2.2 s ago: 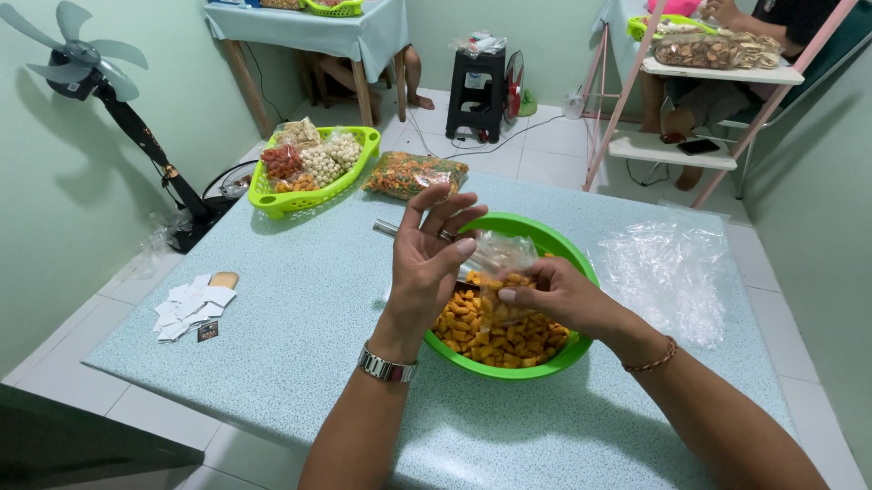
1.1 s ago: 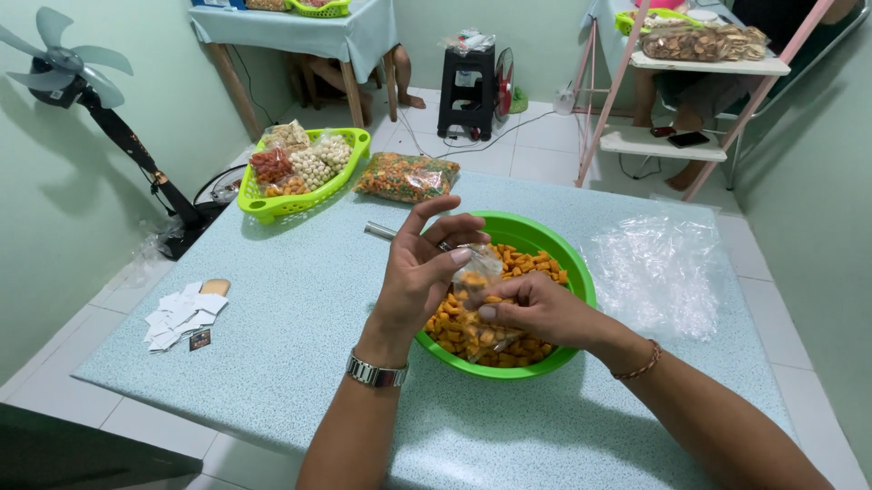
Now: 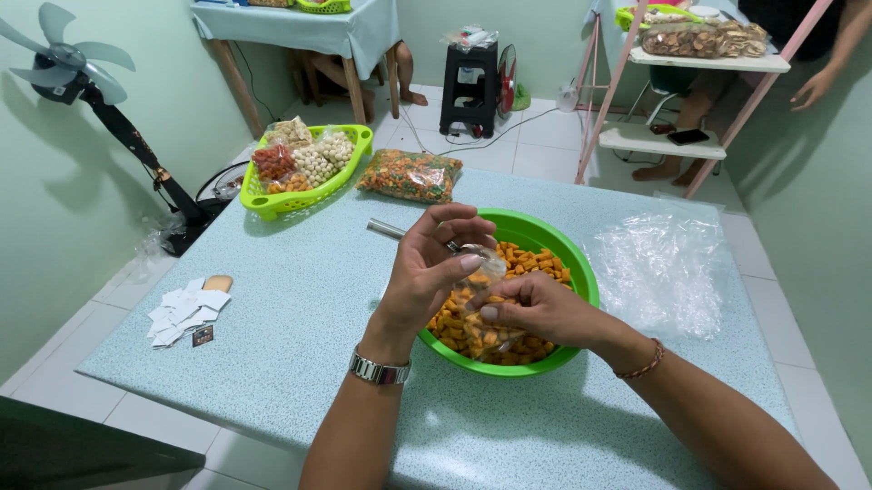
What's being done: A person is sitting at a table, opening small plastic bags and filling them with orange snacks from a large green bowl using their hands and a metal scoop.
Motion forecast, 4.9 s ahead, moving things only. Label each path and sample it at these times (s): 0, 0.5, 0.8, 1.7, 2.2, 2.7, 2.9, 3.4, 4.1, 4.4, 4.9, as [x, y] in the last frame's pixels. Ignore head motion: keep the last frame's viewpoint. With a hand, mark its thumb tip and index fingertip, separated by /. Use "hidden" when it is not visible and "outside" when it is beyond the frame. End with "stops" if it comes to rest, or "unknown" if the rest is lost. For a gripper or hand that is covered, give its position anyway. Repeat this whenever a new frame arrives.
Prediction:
small clear bag of orange snacks: [488, 293] [490, 294] [487, 292] [481, 288] [478, 291] [478, 287] [477, 286] [481, 286] [504, 262] [492, 258] [493, 259]
left hand: [478, 261]/[473, 208] [496, 271]/[485, 210] [506, 278]/[511, 266] [395, 213]/[379, 185] [484, 244]/[490, 239] [426, 211]/[422, 203] [430, 209]/[424, 196] [455, 229]/[455, 221] [507, 286]/[498, 249] [491, 252]/[489, 241] [497, 269]/[492, 234]
right hand: [487, 310]/[476, 312] [487, 302]/[472, 300] [486, 303]/[470, 300] [489, 305]/[476, 302] [485, 302]/[474, 301] [488, 306]/[474, 301] [488, 305]/[474, 298] [484, 306]/[470, 294] [496, 301]/[489, 254] [495, 281]/[487, 254] [497, 282]/[490, 257]

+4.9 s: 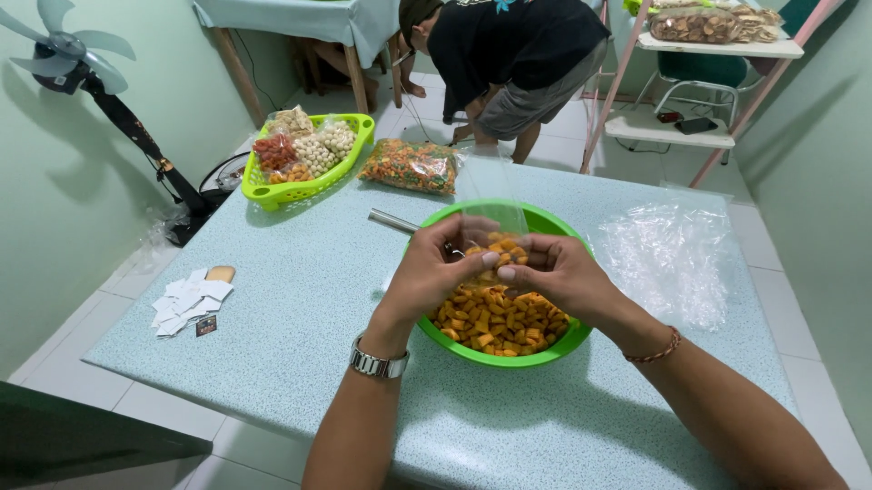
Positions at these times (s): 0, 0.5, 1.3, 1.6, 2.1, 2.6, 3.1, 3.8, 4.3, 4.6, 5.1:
left hand: [500, 260]/[495, 225] [499, 246]/[500, 218] [484, 241]/[493, 234] [461, 234]/[492, 241] [497, 263]/[496, 212] [495, 258]/[498, 224] [493, 251]/[495, 222] [487, 248]/[490, 218] [490, 243]/[481, 219] [502, 271]/[488, 216] [502, 253]/[492, 232]
right hand: [500, 274]/[493, 248] [501, 271]/[493, 238] [523, 249]/[502, 227] [531, 233]/[505, 232] [507, 276]/[496, 228] [512, 253]/[494, 225] [518, 245]/[494, 238] [522, 241]/[499, 229] [508, 262]/[501, 219] [514, 249]/[510, 213] [507, 255]/[499, 235]

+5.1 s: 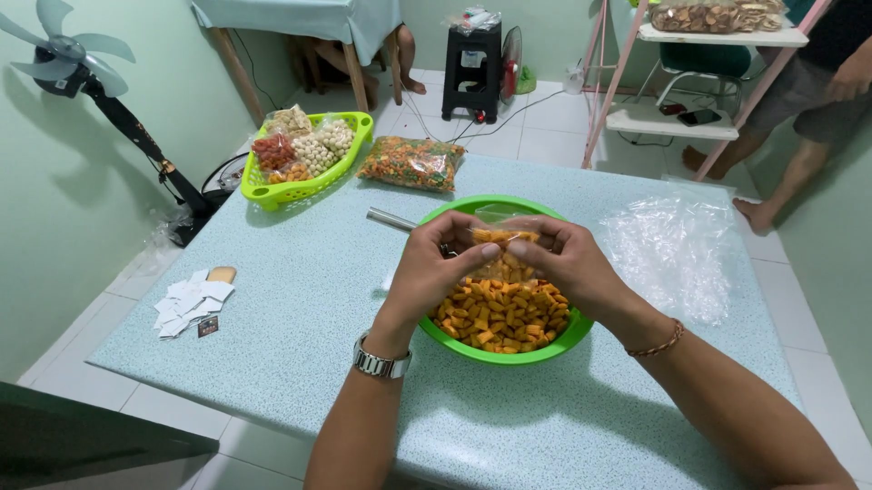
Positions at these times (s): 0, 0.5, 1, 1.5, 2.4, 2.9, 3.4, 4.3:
left hand: [500, 249]/[491, 228] [497, 249]/[476, 254] [512, 272]/[500, 228] [498, 250]/[492, 230] [491, 233]/[491, 226] [493, 236]/[494, 228] [500, 249]/[498, 225] [498, 248]/[497, 224]
right hand: [506, 251]/[498, 231] [498, 263]/[490, 246] [508, 288]/[507, 232] [506, 263]/[500, 227] [497, 268]/[495, 236] [502, 252]/[498, 237] [500, 258]/[498, 240] [504, 253]/[504, 237]

